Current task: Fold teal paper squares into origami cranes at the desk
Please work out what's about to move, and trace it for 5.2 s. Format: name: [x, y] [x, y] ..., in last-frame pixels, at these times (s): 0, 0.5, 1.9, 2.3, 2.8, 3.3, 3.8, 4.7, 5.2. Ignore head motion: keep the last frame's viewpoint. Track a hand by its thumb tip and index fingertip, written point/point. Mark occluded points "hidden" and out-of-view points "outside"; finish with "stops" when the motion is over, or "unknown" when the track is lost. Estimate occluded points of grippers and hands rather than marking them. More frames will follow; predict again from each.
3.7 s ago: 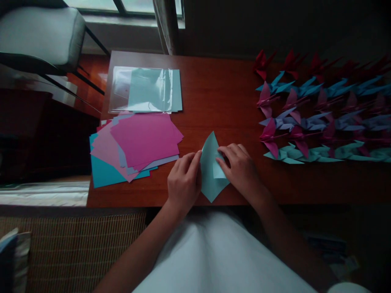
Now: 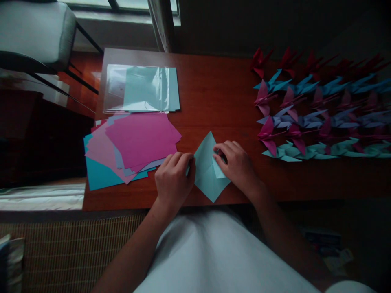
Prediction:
light teal origami paper square: [211, 167] [211, 167] [212, 173] [213, 173] [214, 174] [216, 175] stops
left hand: [193, 159]/[193, 159] [193, 170]/[200, 151] [195, 162]/[192, 160] [197, 167]/[198, 159] [211, 188]/[211, 165] [221, 195]/[213, 167] stops
right hand: [215, 154]/[213, 153] [215, 155]/[213, 154] [220, 164]/[212, 151] [218, 161]/[211, 143] [216, 158]/[211, 143] [210, 155]/[214, 149] [210, 151]/[215, 150] [209, 143]/[216, 148] [208, 153]/[215, 150]

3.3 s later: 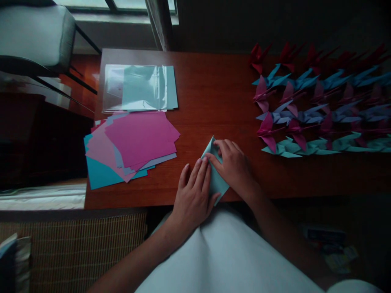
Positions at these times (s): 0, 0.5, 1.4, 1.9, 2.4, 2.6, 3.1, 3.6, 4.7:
right hand: [209, 153]/[213, 147] [209, 149]/[214, 147] [208, 141]/[215, 146] [207, 151]/[214, 147] [208, 144]/[215, 146] [210, 138]/[216, 144] [211, 134]/[217, 140] [202, 151]/[214, 145] [219, 126]/[223, 127]

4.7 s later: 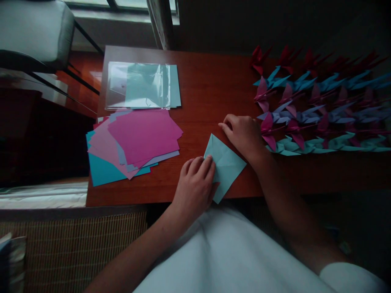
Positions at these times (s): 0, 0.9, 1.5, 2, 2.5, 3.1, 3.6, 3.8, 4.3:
light teal origami paper square: [221, 165] [218, 167] [207, 180] [214, 168] [216, 166] [212, 166] [210, 167] stops
left hand: [217, 183]/[216, 165] [207, 182]/[210, 164] [195, 163]/[194, 154] [196, 159]/[197, 143] [204, 163]/[208, 146] [205, 163]/[208, 146] [200, 153]/[201, 137] stops
right hand: [221, 125]/[224, 126] [212, 144]/[217, 135] [223, 145]/[222, 137] [225, 148]/[228, 150] [227, 157]/[230, 155] [225, 163]/[222, 152] [227, 164]/[219, 151] [226, 166]/[214, 153] [222, 169]/[208, 160]

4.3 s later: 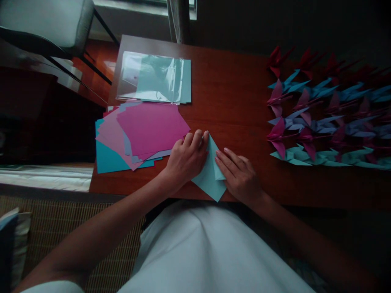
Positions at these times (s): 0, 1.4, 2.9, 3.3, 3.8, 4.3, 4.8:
left hand: [206, 152]/[208, 133] [209, 173]/[215, 158] [209, 174]/[216, 158] [210, 174]/[216, 158] [208, 173]/[213, 159] [201, 165]/[205, 151] [198, 153]/[196, 143]
right hand: [226, 171]/[213, 160] [220, 177]/[214, 161] [208, 133]/[214, 135] [220, 153]/[224, 150] [232, 160]/[230, 141] [222, 160]/[216, 151] [213, 159]/[214, 142]

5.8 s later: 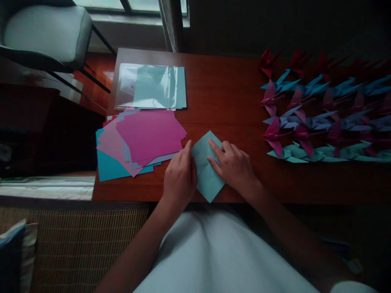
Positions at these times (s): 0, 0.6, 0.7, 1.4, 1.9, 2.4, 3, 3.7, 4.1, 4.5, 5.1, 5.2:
light teal origami paper square: [208, 166] [212, 167] [213, 167] [213, 167] [213, 167] [214, 168] [214, 168] [214, 167] [214, 167] [215, 167] [218, 166] [218, 165]
left hand: [193, 160]/[193, 142] [207, 177]/[208, 154] [210, 179]/[209, 156] [215, 185]/[210, 158] stops
right hand: [210, 158]/[209, 140] [211, 156]/[210, 139] [211, 155]/[210, 139] [215, 154]/[211, 138] [215, 154]/[209, 136] [215, 154]/[209, 137] [214, 153]/[208, 136] [213, 151]/[209, 133] [213, 150]/[209, 132] [211, 144]/[211, 128] [203, 145]/[208, 123] [206, 139]/[211, 121]

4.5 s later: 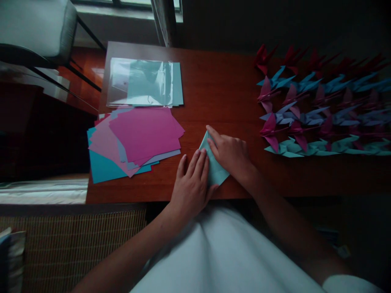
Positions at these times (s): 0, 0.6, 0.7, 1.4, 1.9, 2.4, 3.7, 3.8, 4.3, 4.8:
light teal origami paper square: [214, 164] [216, 163] [217, 162] [216, 162] [217, 160] [214, 161] [213, 157] [212, 157] [207, 158] [206, 159]
left hand: [213, 182]/[210, 157] [217, 185]/[209, 157] [216, 184]/[209, 157] [215, 182]/[209, 157] [216, 183]/[210, 158] [202, 171]/[209, 157] [199, 159]/[202, 145] [199, 159]/[202, 144] [197, 149]/[198, 139] [197, 148]/[194, 130]
right hand: [209, 141]/[208, 126] [201, 143]/[205, 121] [204, 137]/[209, 118] [199, 145]/[188, 124] [204, 136]/[198, 115] [218, 129]/[211, 123] [218, 142]/[221, 137] [218, 145]/[223, 140] [222, 150]/[215, 142] [221, 153]/[212, 141]

